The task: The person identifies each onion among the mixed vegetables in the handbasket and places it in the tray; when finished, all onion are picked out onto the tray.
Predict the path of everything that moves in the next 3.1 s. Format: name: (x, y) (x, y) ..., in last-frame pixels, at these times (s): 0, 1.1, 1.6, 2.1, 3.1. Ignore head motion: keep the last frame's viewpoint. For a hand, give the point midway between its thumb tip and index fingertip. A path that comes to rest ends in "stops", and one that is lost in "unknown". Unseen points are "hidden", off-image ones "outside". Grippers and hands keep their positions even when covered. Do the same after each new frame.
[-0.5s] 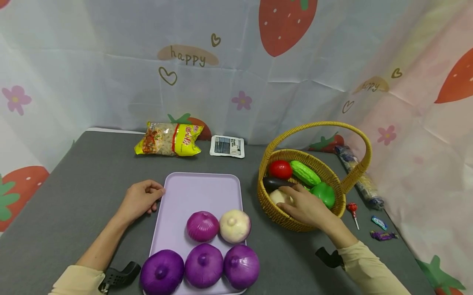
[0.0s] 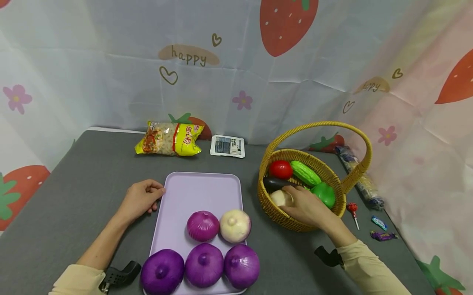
white onion: (281, 199) (243, 175) (226, 191) (225, 196) (225, 195)
right hand: (275, 194) (241, 174) (222, 188) stops

